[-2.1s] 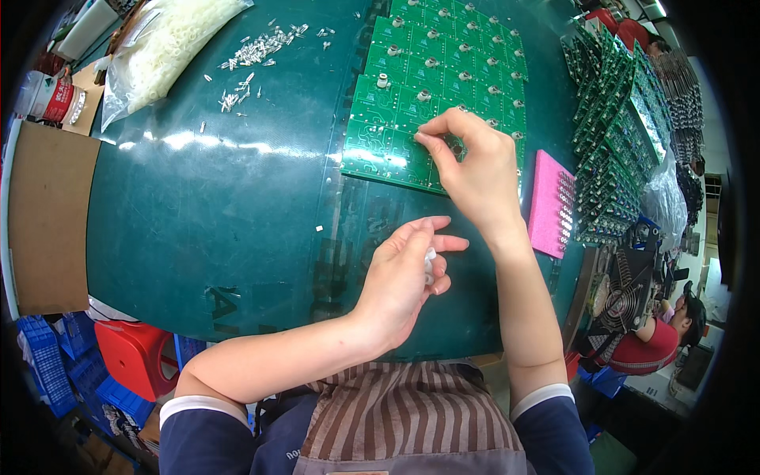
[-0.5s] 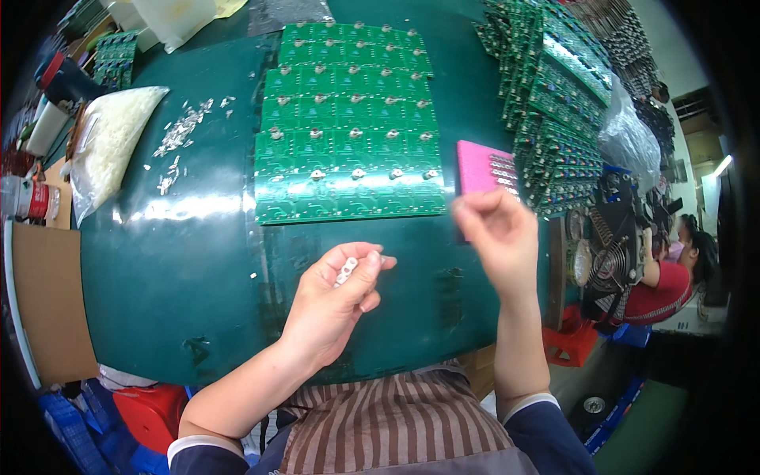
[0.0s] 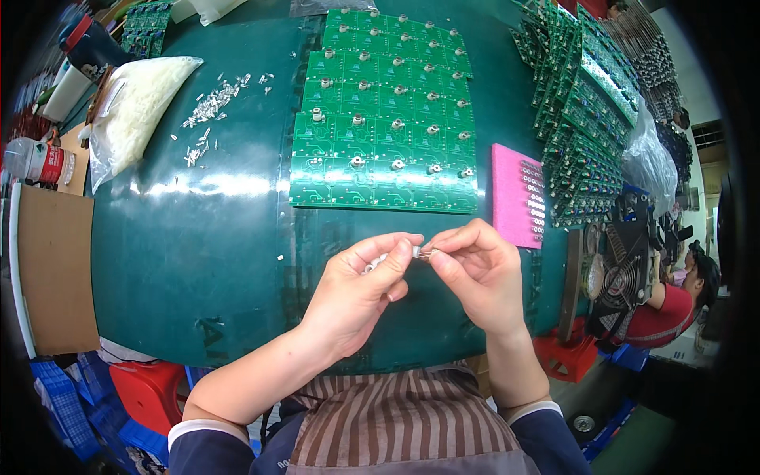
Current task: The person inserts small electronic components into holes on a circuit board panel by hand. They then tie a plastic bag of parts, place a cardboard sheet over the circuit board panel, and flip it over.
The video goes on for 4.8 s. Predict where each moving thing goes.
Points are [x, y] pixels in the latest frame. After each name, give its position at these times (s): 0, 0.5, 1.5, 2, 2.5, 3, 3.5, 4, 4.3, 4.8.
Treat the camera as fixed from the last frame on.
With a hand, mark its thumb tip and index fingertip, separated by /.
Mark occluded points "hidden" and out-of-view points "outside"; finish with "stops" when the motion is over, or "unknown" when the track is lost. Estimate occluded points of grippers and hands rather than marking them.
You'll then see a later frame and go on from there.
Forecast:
handful of white plastic spacers: [376, 262] [362, 256] [404, 283] [404, 284] [393, 288] [378, 287] [384, 289] [262, 304] [341, 300] [417, 310]
green circuit board panel: hidden hidden hidden hidden hidden [578, 199] [601, 200] [412, 307] [406, 291] [407, 300]
small metal component with leads: [426, 253] [407, 229] [315, 154] stops
left hand: [407, 240]/[419, 238] [393, 234]/[402, 225] [400, 255]/[422, 242] [402, 255]/[421, 247] [396, 258]/[410, 258] [388, 253]/[405, 246] [391, 244]/[405, 253] [244, 242]/[287, 221] [338, 273]/[350, 254] [441, 298]/[447, 292]
right hand: [434, 259]/[439, 249] [414, 233]/[419, 229] [328, 151]/[332, 144] [328, 152]/[334, 148] [330, 167]/[330, 160] [583, 206]/[599, 178] [626, 221]/[628, 208] [354, 356]/[350, 337] [361, 361]/[370, 337] [526, 197]/[531, 193]

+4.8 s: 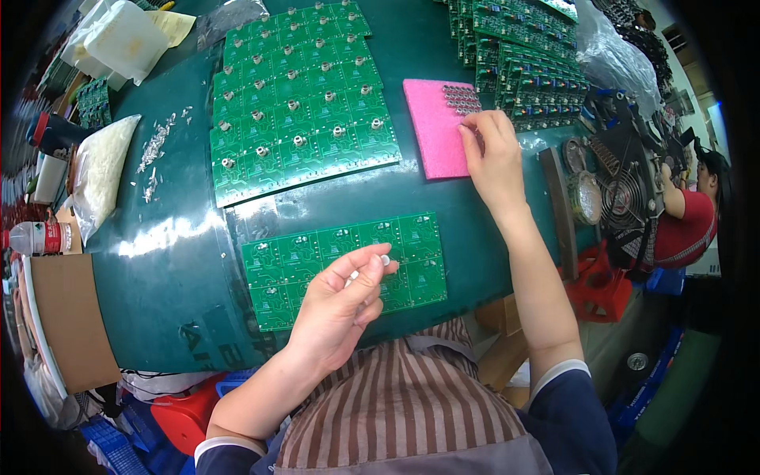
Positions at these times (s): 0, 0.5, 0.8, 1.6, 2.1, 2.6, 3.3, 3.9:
handful of white plastic spacers: [354, 278] [360, 272] [370, 280] hidden hidden [406, 340] [406, 338] [406, 327]
small metal component with leads: [464, 127] [440, 211] [422, 255] [423, 212] [419, 213] [416, 205] stops
left hand: [374, 259]/[386, 252] [388, 252]/[397, 239] [402, 263]/[408, 248] [417, 306]/[435, 305] [418, 313]/[432, 311] [418, 304]/[432, 305] [418, 301]/[436, 306] [411, 285]/[427, 280]
right hand: [467, 130]/[471, 124] [444, 218]/[448, 208] [429, 264]/[433, 251] [437, 209]/[436, 202] [434, 212]/[433, 205] [431, 202]/[433, 194] [430, 209]/[434, 203] [492, 148]/[497, 144]

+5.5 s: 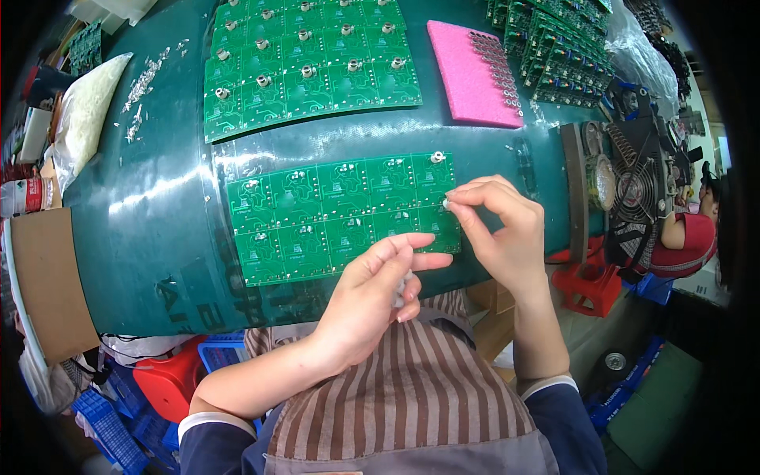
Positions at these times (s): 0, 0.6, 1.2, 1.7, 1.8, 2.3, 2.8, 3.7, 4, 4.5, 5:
handful of white plastic spacers: [401, 292] [397, 299] [398, 297] [387, 270] [379, 263] [372, 264] [376, 288] [374, 285] [373, 287] [367, 278] [362, 269]
small metal component with leads: hidden hidden [518, 117] [518, 121] [482, 186] [430, 240] [397, 176] [392, 155] [392, 158] stops
left hand: [407, 242]/[426, 236] [409, 239]/[438, 246] [419, 252]/[437, 247] [425, 256]/[440, 247] [414, 246]/[429, 235] [409, 247]/[419, 226] [392, 240]/[404, 220] [367, 227]/[399, 240] [373, 229]/[402, 241] [383, 232]/[407, 241] [390, 241]/[411, 228]
right hand: [460, 203]/[462, 199] [455, 209]/[460, 204] [523, 125]/[529, 119] [521, 132]/[524, 128] [484, 193]/[488, 182] [437, 249]/[445, 237] [418, 177]/[420, 172] [411, 155]/[412, 149] [411, 158]/[415, 153] [408, 169]/[414, 164] [510, 102]/[516, 101]

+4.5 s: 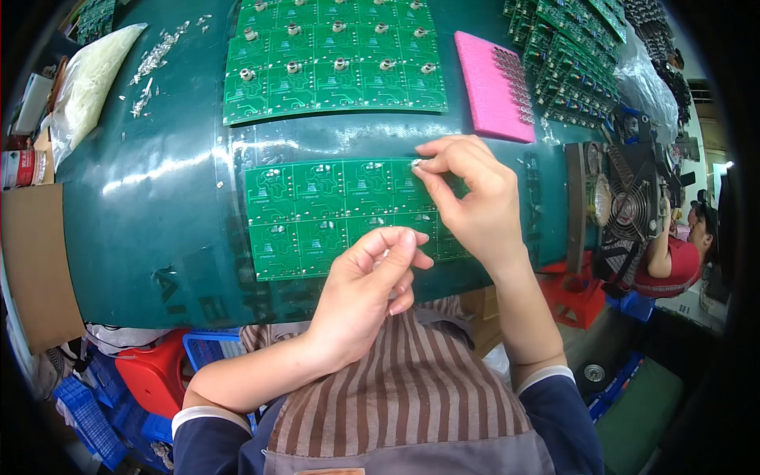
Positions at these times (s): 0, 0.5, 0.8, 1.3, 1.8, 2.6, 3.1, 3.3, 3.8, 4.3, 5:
handful of white plastic spacers: [385, 277] [379, 268] [376, 260] [367, 256] [382, 297] [377, 305] [374, 303] [374, 304] [359, 288] [360, 280] [335, 268]
small metal component with leads: hidden [521, 112] [505, 134] [428, 234] [374, 162] [366, 154] [363, 160] [369, 160] stops
small metal component with leads: hidden hidden hidden hidden hidden hidden hidden hidden hidden [531, 108] [398, 231]
left hand: [405, 233]/[426, 242] [411, 241]/[428, 230] [407, 235]/[422, 231] [403, 236]/[414, 223] [390, 254]/[410, 233] [383, 257]/[407, 255] [382, 256]/[406, 254] [383, 254]/[407, 255] [394, 268]/[411, 270] [401, 259]/[413, 236] [378, 247]/[388, 224]
right hand: [429, 172]/[436, 168] [522, 117]/[528, 117] [511, 142]/[512, 137] [433, 243]/[441, 234] [392, 165]/[400, 159] [383, 153]/[390, 152] [379, 160]/[389, 156] [383, 162]/[394, 161] [489, 120]/[497, 116] [535, 113]/[540, 110] [407, 240]/[414, 230]

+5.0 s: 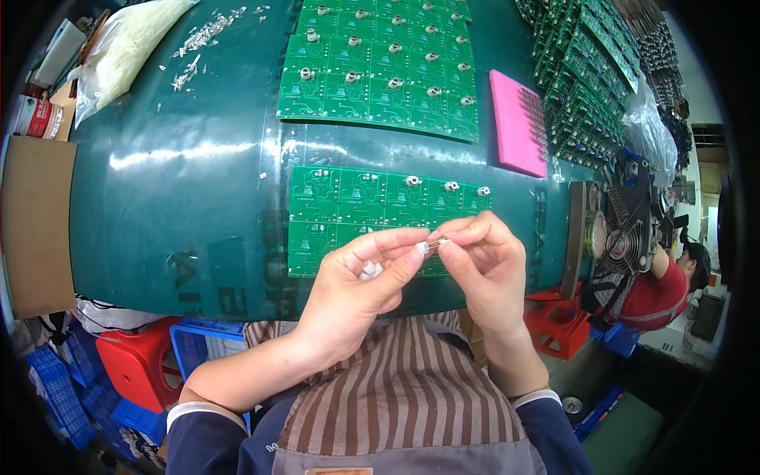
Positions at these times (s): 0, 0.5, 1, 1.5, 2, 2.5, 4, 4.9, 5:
handful of white plastic spacers: [370, 271] [371, 297] [364, 272] [372, 290] [371, 301] [368, 305] [351, 275] [349, 288] [347, 287]
small metal component with leads: [436, 242] [370, 176] [372, 167] [370, 169] [367, 171] stops
small metal component with leads: hidden hidden hidden hidden hidden hidden [408, 251] [337, 170] [326, 162]
left hand: [414, 255]/[423, 236] [385, 259]/[397, 243] [387, 261]/[403, 244] [373, 247]/[402, 246] [371, 246]/[395, 255] [371, 247]/[391, 265] [388, 257]/[397, 249] [348, 246]/[370, 248] [334, 246]/[370, 243]
right hand: [442, 252]/[451, 243] [388, 176]/[391, 169] [386, 169]/[389, 165] [383, 172]/[392, 170] [386, 175]/[393, 172] [382, 177]/[388, 175] [418, 256]/[428, 247] [356, 166]/[359, 159] [341, 159]/[346, 154]

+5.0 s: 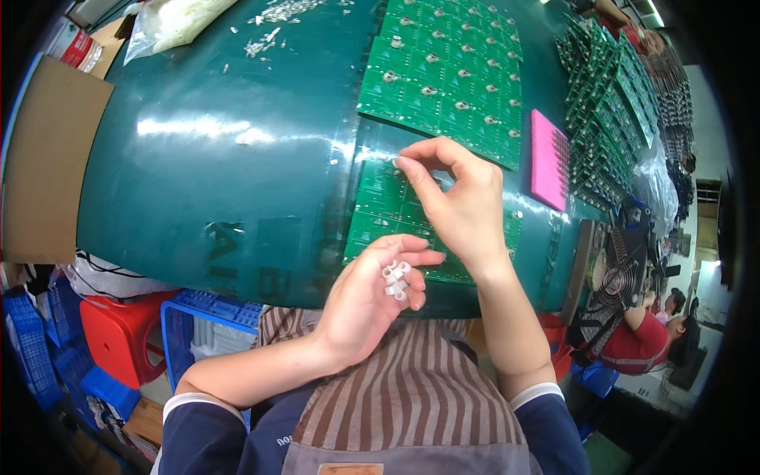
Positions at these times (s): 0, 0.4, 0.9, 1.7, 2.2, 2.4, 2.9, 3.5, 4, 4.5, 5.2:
handful of white plastic spacers: [395, 280] [397, 284] [390, 279] [395, 292] [393, 301] [393, 285] [405, 283] [409, 279] [393, 289] [381, 328] [371, 347]
small metal component with leads: hidden hidden hidden hidden hidden hidden [557, 164] [470, 271] [437, 275] [382, 213] [378, 209]
left hand: [393, 240]/[421, 243] [399, 242]/[424, 242] [387, 240]/[411, 250] [403, 248]/[420, 250] [398, 252]/[415, 264] [425, 271]/[441, 271] [439, 278]/[446, 260] [445, 278]/[450, 259] [428, 281]/[434, 259] [394, 300]/[411, 290] [386, 322]/[408, 311]
right hand: [409, 161]/[413, 158] [406, 162]/[408, 157] [406, 164]/[410, 161] [401, 167]/[406, 164] [488, 166]/[496, 154] [559, 170]/[563, 169] [561, 167]/[563, 166] [474, 278]/[486, 268] [441, 280]/[448, 276] [393, 210]/[396, 206] [389, 213]/[394, 208]

